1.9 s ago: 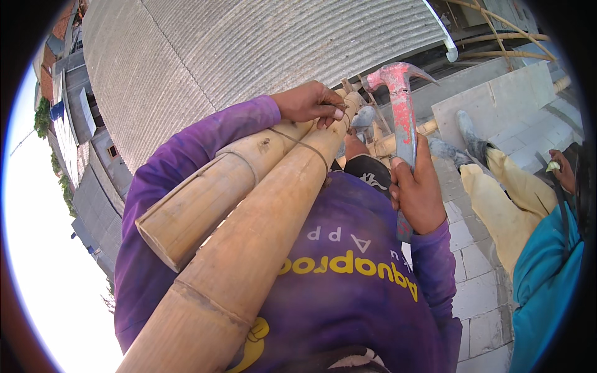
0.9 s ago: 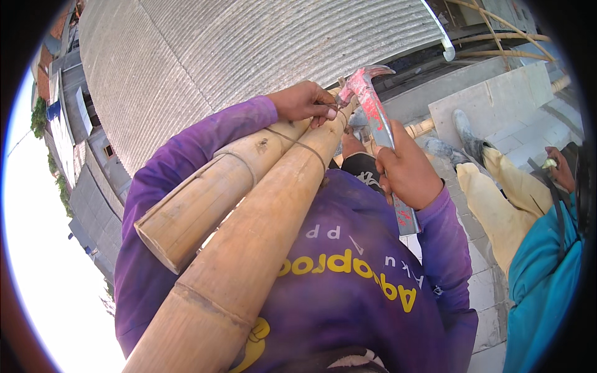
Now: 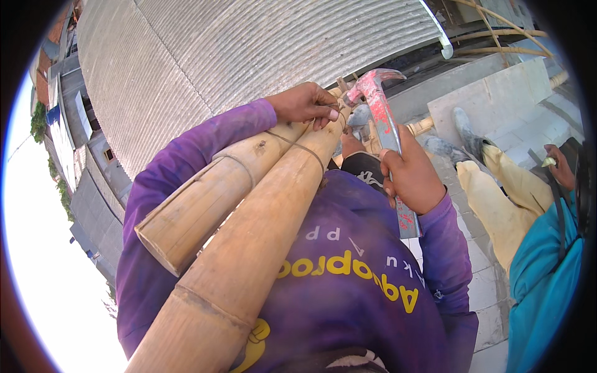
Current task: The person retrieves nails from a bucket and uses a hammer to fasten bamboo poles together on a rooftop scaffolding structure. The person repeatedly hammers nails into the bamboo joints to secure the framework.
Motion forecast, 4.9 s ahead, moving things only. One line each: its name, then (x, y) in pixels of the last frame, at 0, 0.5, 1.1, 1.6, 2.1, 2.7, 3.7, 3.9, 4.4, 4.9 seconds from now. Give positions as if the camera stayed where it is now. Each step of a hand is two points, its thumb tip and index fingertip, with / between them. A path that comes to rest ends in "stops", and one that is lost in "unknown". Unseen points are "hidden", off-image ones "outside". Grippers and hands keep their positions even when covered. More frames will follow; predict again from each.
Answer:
red and silver claw hammer: (386, 129) (408, 135) (390, 144) (417, 141) (382, 158) (425, 162) (387, 166) (443, 134) (417, 146) (368, 167)
metal nail: (337, 105) (339, 111) (340, 112) (342, 115) (340, 117) (343, 125) (344, 125) (342, 125) (332, 116) (333, 120)
left hand: (339, 115)/(331, 123) (339, 118)/(327, 126) (339, 119)/(331, 124) (339, 122)/(333, 125) (338, 125)/(329, 125) (342, 129)/(334, 127) (335, 130)/(335, 126) (333, 130)/(335, 126) (320, 123)/(328, 123) (326, 125)/(330, 122)
right hand: (386, 152)/(382, 133) (396, 162)/(397, 143) (385, 165)/(384, 145) (404, 165)/(407, 146) (374, 179)/(377, 167) (395, 180)/(398, 165) (379, 186)/(380, 175) (428, 138)/(429, 127) (404, 156)/(402, 149) (355, 197)/(363, 183)

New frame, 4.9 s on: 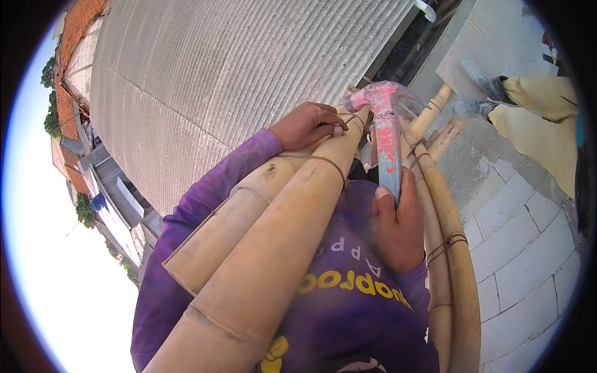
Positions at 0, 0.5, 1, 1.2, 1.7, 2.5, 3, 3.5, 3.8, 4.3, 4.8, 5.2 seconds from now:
red and silver claw hammer: (389, 154) (454, 131) (430, 132) (409, 150) (440, 136) (408, 160) (413, 17) (440, 94) (419, 143) (428, 123) (456, 94) (434, 103)
metal nail: (343, 124) (344, 124) (342, 125) (343, 125) (344, 125) (344, 126) (318, 111) (347, 126) stops
left hand: (338, 131)/(342, 127) (336, 131)/(343, 127) (339, 132)/(346, 128) (338, 132)/(344, 128) (338, 131)/(344, 128) (338, 130)/(344, 128) (327, 119)/(336, 110) (336, 136)/(354, 128) (333, 138)/(352, 130) stops
right hand: (386, 190)/(392, 173) (432, 165)/(433, 160) (415, 167)/(417, 159) (408, 173)/(409, 167) (428, 168)/(430, 158) (407, 177)/(408, 173) (421, 45)/(414, 21) (444, 128)/(441, 111) (427, 162)/(426, 154) (430, 145)/(429, 136) (450, 131)/(449, 120) (433, 132)/(431, 121)

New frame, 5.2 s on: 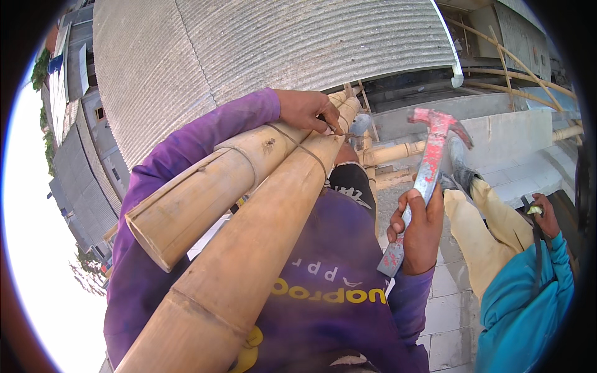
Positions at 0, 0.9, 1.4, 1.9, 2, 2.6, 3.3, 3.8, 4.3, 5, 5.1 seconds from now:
red and silver claw hammer: (427, 174) (396, 139) (389, 160) (384, 178) (398, 173) (455, 186) (372, 181) (389, 177) (419, 172) (391, 180) (436, 173)
left hand: (327, 134)/(341, 135) (292, 96)/(302, 94) (294, 112)/(289, 115) (294, 112)/(279, 117) (294, 113)/(277, 117) (298, 111)/(275, 114) (299, 109)/(275, 111) (299, 106)/(276, 110) stops
right hand: (412, 193)/(414, 182) (402, 167)/(408, 153) (398, 173)/(403, 161) (391, 190)/(385, 183) (401, 190)/(395, 183) (435, 192)/(431, 189) (384, 195)/(383, 192) (400, 192)/(398, 184) (402, 189)/(398, 184) (395, 195)/(389, 192) (430, 183)/(425, 177)

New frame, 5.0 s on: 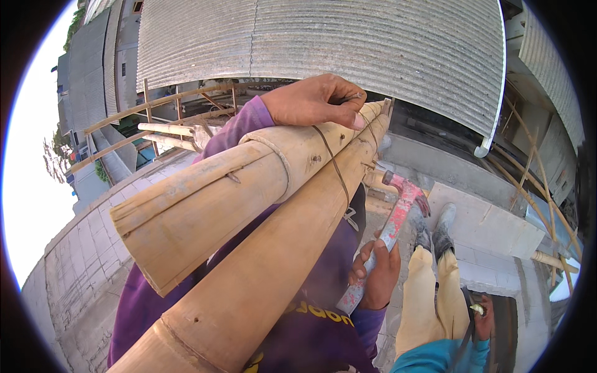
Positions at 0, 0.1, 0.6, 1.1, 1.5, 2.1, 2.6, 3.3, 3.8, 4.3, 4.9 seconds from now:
red and silver claw hammer: (391, 230) (431, 248) (449, 253) (454, 252) (397, 224) (430, 228) (423, 229) (419, 203) (403, 201) (376, 196) (317, 180)
left hand: (363, 126)/(332, 111) (362, 126)/(331, 111) (362, 126)/(330, 113) (357, 121)/(327, 110) (356, 121)/(323, 110) (351, 112)/(318, 106) (354, 107)/(319, 102) (353, 74)/(329, 81) (317, 28)/(310, 43) (215, 42)/(255, 34) (153, 174)/(225, 132)
right hand: (387, 247)/(383, 239) (423, 254)/(420, 244) (436, 254)/(433, 244) (444, 254)/(441, 244) (390, 247)/(388, 240) (417, 244)/(412, 237) (412, 244)/(408, 235) (406, 209)/(404, 203) (397, 215)/(406, 211) (372, 214)/(380, 210) (314, 194)/(334, 185)

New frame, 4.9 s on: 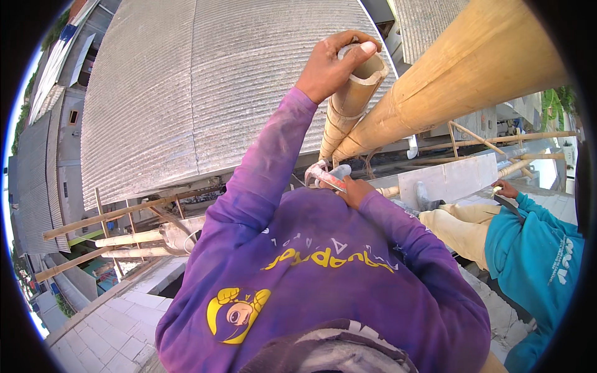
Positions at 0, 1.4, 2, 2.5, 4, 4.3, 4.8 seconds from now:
red and silver claw hammer: (334, 184) (381, 188) (401, 181) (406, 164) (509, 140) (498, 137) (491, 119)
left hand: (368, 47)/(373, 51) (395, 49)/(379, 48) (395, 51)/(377, 54) (361, 14)/(378, 50) (388, 57)/(379, 61) (380, 50)/(370, 56) (375, 44)/(364, 49)
right hand: (338, 194)/(347, 182) (384, 198)/(392, 191) (400, 191)/(408, 191) (400, 162)/(403, 172) (481, 101)/(486, 109) (466, 96)/(479, 107) (457, 91)/(468, 105)

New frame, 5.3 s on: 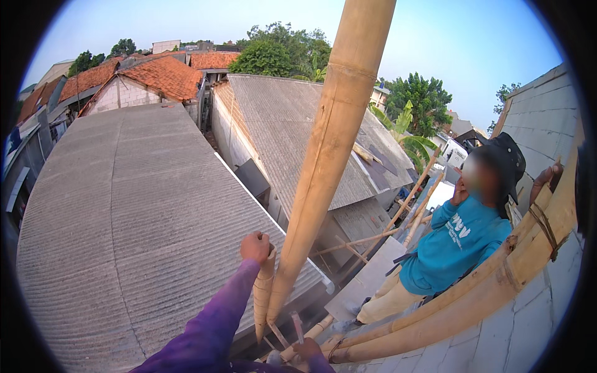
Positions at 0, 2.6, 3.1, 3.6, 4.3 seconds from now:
red and silver claw hammer: (299, 333) outside hidden hidden hidden
right hand: (291, 345)/(300, 346) outside outside stops

